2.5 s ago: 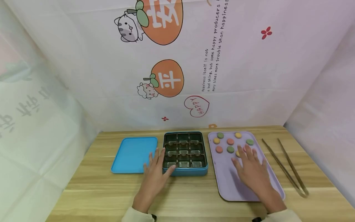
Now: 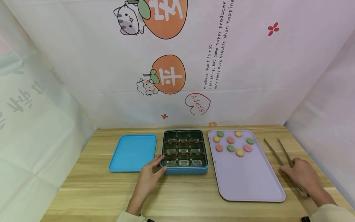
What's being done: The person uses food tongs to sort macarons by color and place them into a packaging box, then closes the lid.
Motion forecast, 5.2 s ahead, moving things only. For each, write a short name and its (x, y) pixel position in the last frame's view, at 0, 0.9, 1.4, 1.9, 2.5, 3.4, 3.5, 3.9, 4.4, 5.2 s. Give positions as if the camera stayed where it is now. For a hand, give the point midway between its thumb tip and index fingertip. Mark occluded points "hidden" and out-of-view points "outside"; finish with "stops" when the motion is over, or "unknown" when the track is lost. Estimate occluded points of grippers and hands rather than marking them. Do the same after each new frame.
metal food tongs: (286, 165) (287, 162) (279, 160) (274, 159) (264, 157) (255, 156) stops
right hand: (291, 165) (288, 163) (281, 159) (275, 157) (264, 156) (256, 156) stops

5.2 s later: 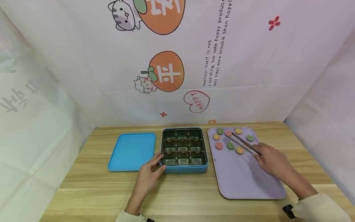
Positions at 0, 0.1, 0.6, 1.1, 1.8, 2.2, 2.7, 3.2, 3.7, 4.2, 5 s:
metal food tongs: (257, 154) (256, 154) (252, 153) (231, 160) (202, 168) (201, 167) (199, 167) (199, 167) (199, 167) (205, 167) (236, 160)
pink macaron: (229, 133) (228, 133) (221, 131) (198, 141) (172, 156) (171, 157) (170, 157) (169, 162) stops
right hand: (256, 154) (256, 153) (250, 152) (229, 158) (204, 167) (202, 167) (201, 168) (201, 168) (201, 168) (206, 166) (238, 160)

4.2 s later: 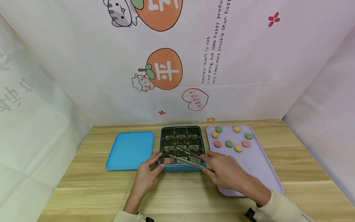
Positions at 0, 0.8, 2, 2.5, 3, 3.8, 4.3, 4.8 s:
metal food tongs: (204, 165) (235, 158) (240, 160) (240, 159) (239, 159) (240, 158) (239, 157) (230, 157)
pink macaron: (217, 144) (217, 144) (217, 144) (217, 144) (217, 144) (218, 141) (215, 137) (206, 135)
right hand: (205, 164) (237, 159) (242, 162) (241, 162) (240, 164) (240, 161) (238, 158) (230, 158)

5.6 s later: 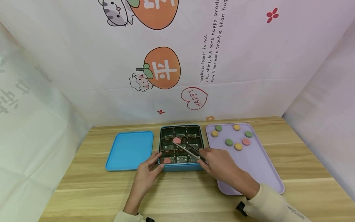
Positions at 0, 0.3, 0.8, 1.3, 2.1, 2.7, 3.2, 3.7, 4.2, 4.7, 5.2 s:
metal food tongs: (201, 158) (194, 158) (190, 158) (189, 158) (190, 157) (196, 156) (223, 152) (251, 156) (262, 158) stops
pink macaron: (177, 141) (170, 142) (168, 143) (168, 144) (168, 148) stops
right hand: (202, 158) (195, 159) (191, 158) (191, 159) (191, 159) (197, 157) (223, 156) (253, 161) (265, 162) stops

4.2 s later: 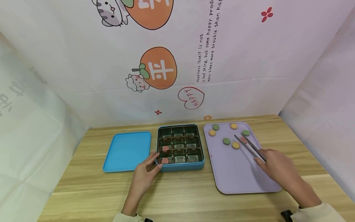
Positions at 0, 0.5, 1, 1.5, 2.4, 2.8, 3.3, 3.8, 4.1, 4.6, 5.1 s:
metal food tongs: (259, 157) (260, 156) (259, 157) (260, 157) (257, 155) (251, 153) (236, 150) (214, 151) (202, 151) (189, 149) (181, 146)
pink macaron: (243, 141) (243, 141) (243, 141) (244, 140) (240, 136) (234, 133) (218, 129) (195, 131) (184, 132) (171, 135) (166, 134)
right hand: (262, 161) (263, 161) (262, 162) (262, 162) (259, 158) (253, 155) (238, 151) (216, 150) (204, 150) (191, 150) (184, 150)

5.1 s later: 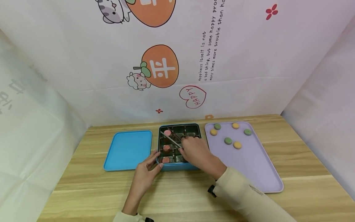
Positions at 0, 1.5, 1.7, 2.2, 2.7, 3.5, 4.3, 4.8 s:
metal food tongs: (183, 146) (181, 144) (181, 144) (182, 144) (192, 145) (229, 146) stops
right hand: (185, 149) (185, 149) (185, 149) (185, 149) (194, 146) (231, 149) (235, 155) (233, 152)

